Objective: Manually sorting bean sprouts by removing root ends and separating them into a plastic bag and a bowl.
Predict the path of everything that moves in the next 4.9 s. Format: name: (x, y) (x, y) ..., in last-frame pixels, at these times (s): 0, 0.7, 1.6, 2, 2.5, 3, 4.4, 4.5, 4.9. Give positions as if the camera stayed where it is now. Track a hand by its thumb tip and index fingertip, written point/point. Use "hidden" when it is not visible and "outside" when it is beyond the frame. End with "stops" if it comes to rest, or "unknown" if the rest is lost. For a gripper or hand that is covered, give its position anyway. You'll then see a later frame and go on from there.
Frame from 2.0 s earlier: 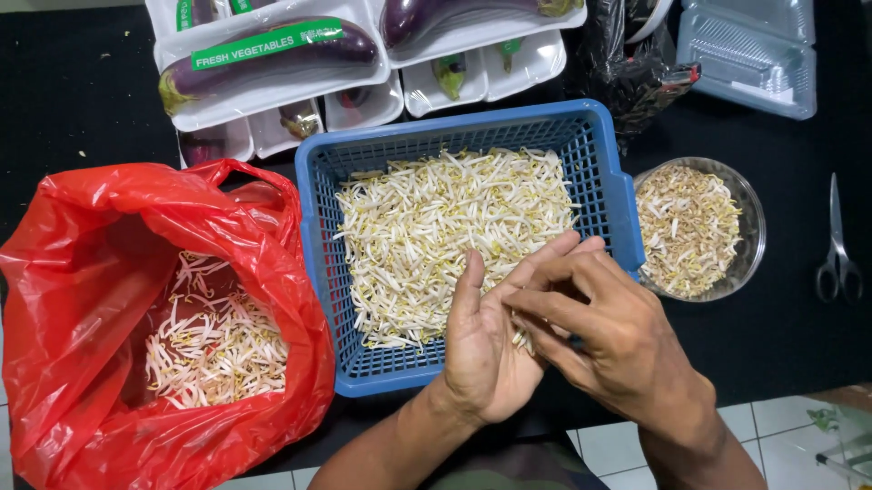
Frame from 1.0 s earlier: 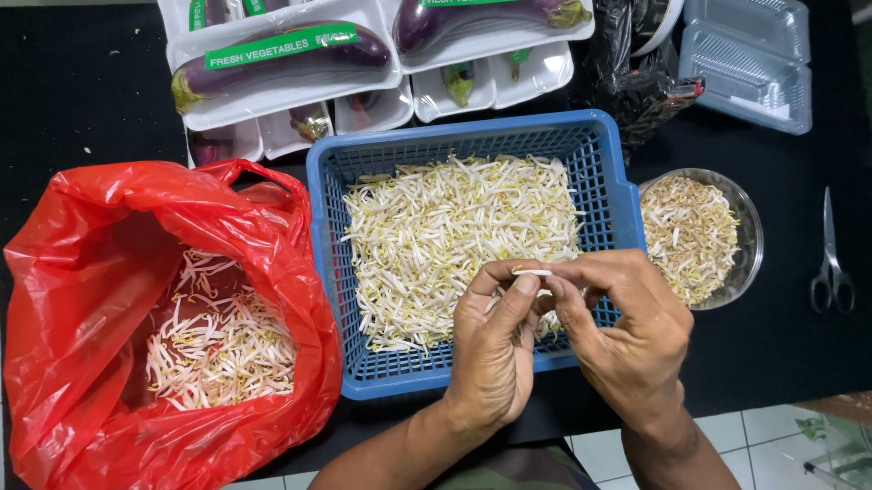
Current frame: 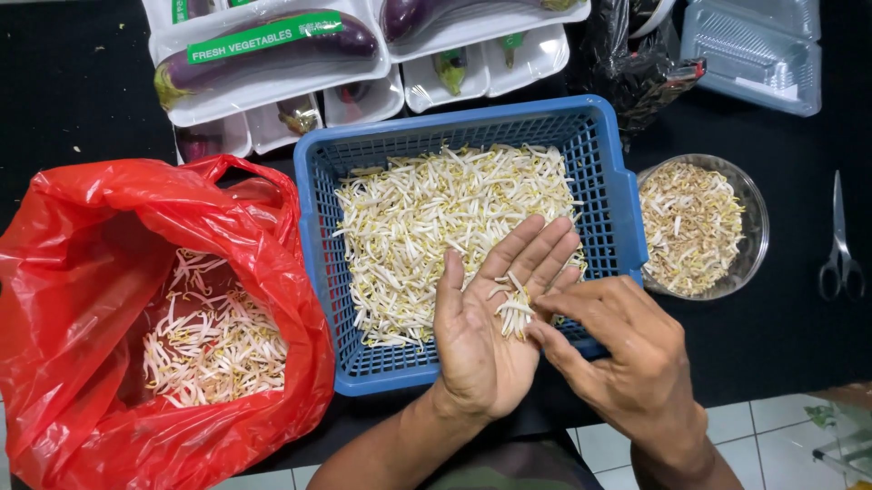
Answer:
handful of bean sprouts: (514, 310) hidden (524, 309) (522, 315) (499, 311) hidden (494, 314) hidden hidden
left hand: (450, 251)/(539, 220) (525, 287)/(529, 281) (472, 245)/(558, 237) (460, 251)/(556, 227) (469, 257)/(523, 238) (530, 281)/(530, 276) (490, 279)/(516, 248) (514, 279)/(530, 265) (539, 288)/(546, 290)
right hand: (528, 326)/(542, 303) (537, 295)/(544, 295) (710, 259)/(722, 243) (534, 297)/(532, 273) (543, 290)/(535, 269) (563, 272)/(554, 265) (535, 291)/(535, 291) (539, 287)/(536, 291) (549, 288)/(555, 272)

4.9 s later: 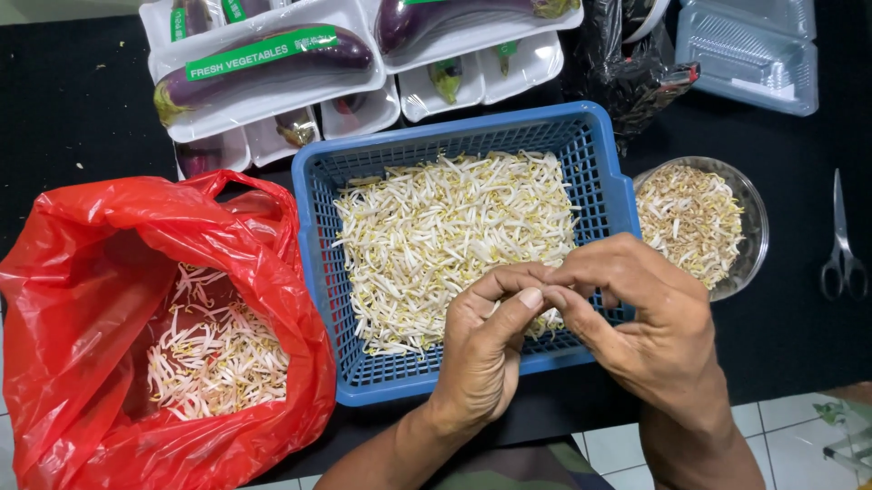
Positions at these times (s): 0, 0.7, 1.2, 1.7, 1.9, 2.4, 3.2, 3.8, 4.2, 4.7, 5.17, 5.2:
handful of bean sprouts: hidden hidden (504, 313) (515, 332) (504, 316) (497, 313) hidden hidden (506, 322) (518, 321) stops
left hand: (537, 294)/(545, 296) (547, 289)/(547, 296) (432, 250)/(538, 222) (449, 257)/(555, 233) (429, 253)/(535, 222) (419, 260)/(509, 212) (528, 285)/(530, 281) (531, 292)/(526, 285) (505, 265)/(522, 274) (444, 253)/(545, 221) (459, 253)/(554, 231) (462, 254)/(555, 231)
right hand: (546, 295)/(552, 279) (555, 287)/(565, 293) (664, 262)/(690, 229) (523, 308)/(524, 299) (644, 251)/(654, 236) (514, 328)/(529, 319) (565, 290)/(563, 273) (539, 296)/(544, 292) (577, 284)/(576, 302) (535, 342)/(538, 308) (540, 331)/(535, 312) (543, 326)/(536, 305)

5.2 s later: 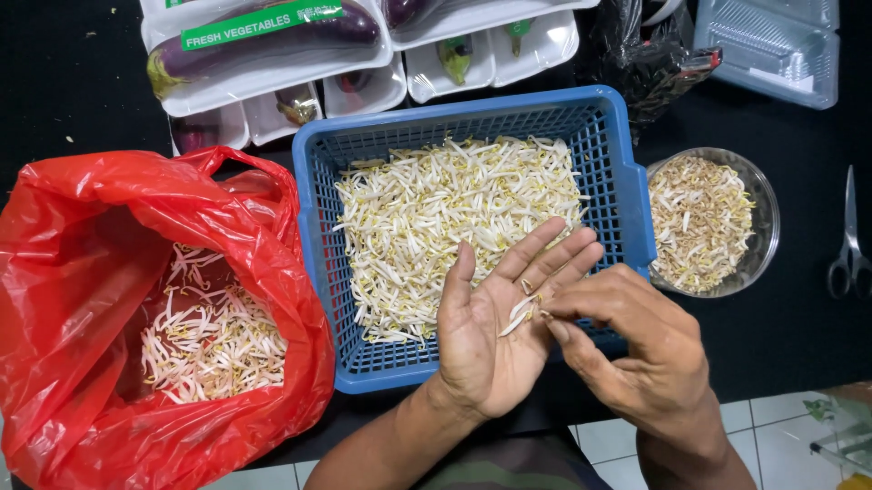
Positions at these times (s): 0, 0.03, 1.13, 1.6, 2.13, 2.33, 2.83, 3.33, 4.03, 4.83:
handful of bean sprouts: (520, 314) (520, 313) (501, 311) (513, 308) (521, 304) (523, 310) (518, 313) (515, 312) (511, 310) (521, 321)
left hand: (466, 244)/(564, 223) (469, 245)/(565, 224) (553, 288)/(549, 278) (562, 288)/(559, 289) (452, 240)/(548, 215) (461, 246)/(555, 220) (568, 293)/(578, 297) (539, 269)/(545, 263) (459, 244)/(549, 233) (451, 241)/(561, 218)
right hand: (550, 327)/(545, 307) (552, 321)/(546, 300) (591, 292)/(592, 272) (577, 295)/(577, 299) (604, 311)/(612, 288) (544, 311)/(549, 297) (585, 288)/(582, 275) (565, 286)/(573, 271) (711, 227)/(715, 245) (532, 326)/(517, 308)

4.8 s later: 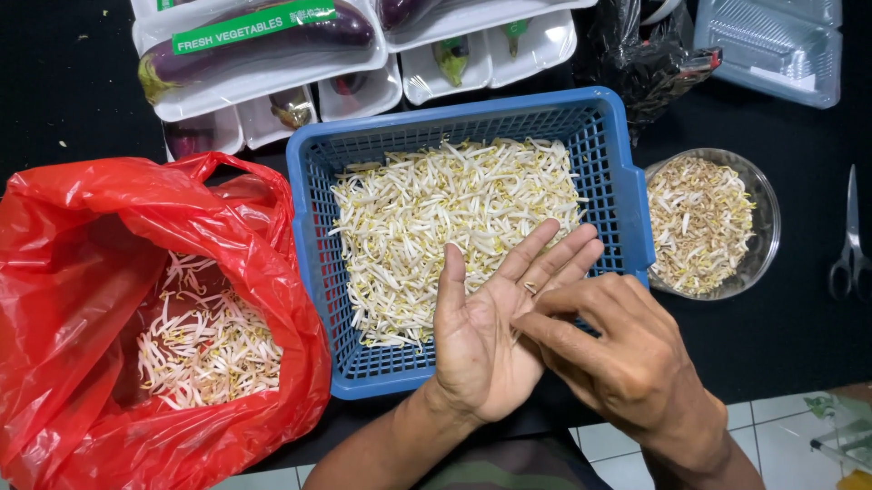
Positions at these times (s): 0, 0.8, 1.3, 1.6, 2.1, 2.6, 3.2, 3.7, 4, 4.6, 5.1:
handful of bean sprouts: (519, 327) hidden hidden (517, 323) (534, 315) (563, 289) (543, 275) hidden hidden hidden hidden
left hand: (448, 246)/(560, 222) (555, 288)/(551, 279) (546, 281)/(545, 286) (461, 249)/(559, 239) (455, 244)/(566, 220) (524, 292)/(556, 274) (542, 283)/(543, 287) (521, 261)/(568, 264) outside (663, 304)/(676, 238) (449, 351)/(468, 291)
right hand: (531, 333)/(515, 315) (569, 283)/(570, 269) (561, 284)/(567, 283) (727, 243)/(685, 254) (548, 357)/(526, 334) (582, 288)/(592, 283) (564, 296)/(565, 288) (785, 262)/(800, 233) (835, 271)/(842, 263) (639, 318)/(643, 312) (770, 273)/(789, 248)

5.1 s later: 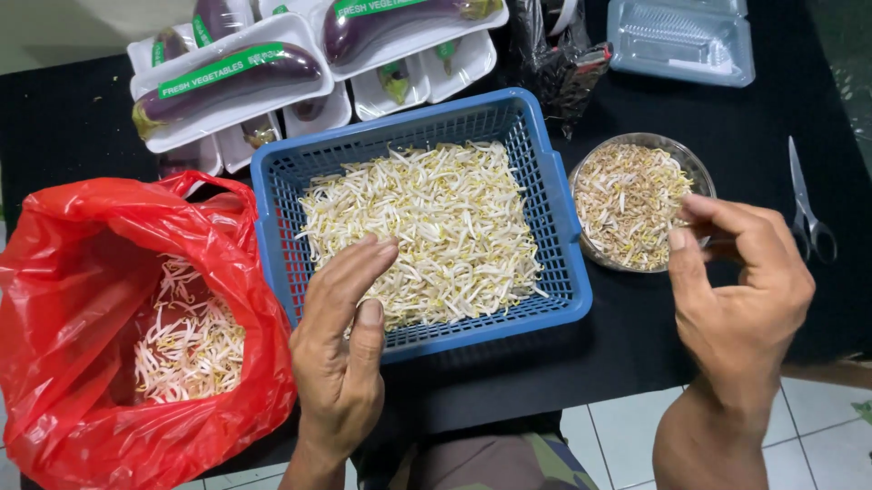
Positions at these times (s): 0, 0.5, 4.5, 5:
left hand: (372, 305)/(390, 255) (427, 286)/(420, 230) (113, 320)/(110, 297) (93, 320)/(111, 271)
right hand: (680, 225)/(690, 199) (451, 274)/(429, 218) (592, 172)/(590, 127) (558, 189)/(557, 137)

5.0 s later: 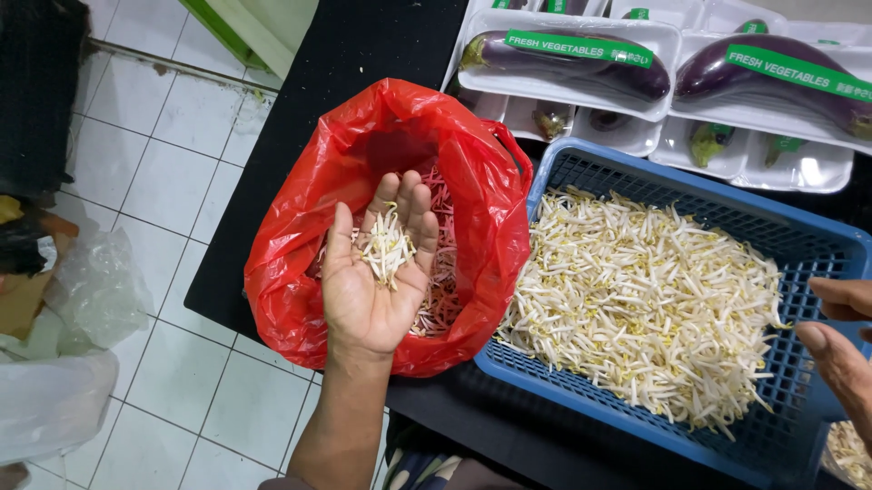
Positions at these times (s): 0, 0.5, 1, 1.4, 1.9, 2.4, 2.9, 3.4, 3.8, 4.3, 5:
handful of bean sprouts: (386, 246) (730, 314) (763, 341) (755, 320) (750, 325) hidden hidden hidden (752, 354) (748, 367) (769, 383)
single bean sprout: hidden hidden hidden hidden outside outside (819, 279) (839, 301) hidden hidden hidden
left hand: (350, 206)/(392, 177) (757, 251)/(842, 241) (774, 251)/outside (758, 260)/(818, 275) (781, 262)/(812, 278) (840, 301)/(847, 279) (830, 293)/(821, 284) (822, 302)/(810, 305) (769, 276)/(861, 313) (771, 276)/outside (825, 342)/(842, 323)
right hand: (788, 338)/(815, 287) outside (800, 340)/(803, 300) outside outside outside outside/(870, 282) outside outside (823, 372)/(802, 338) outside

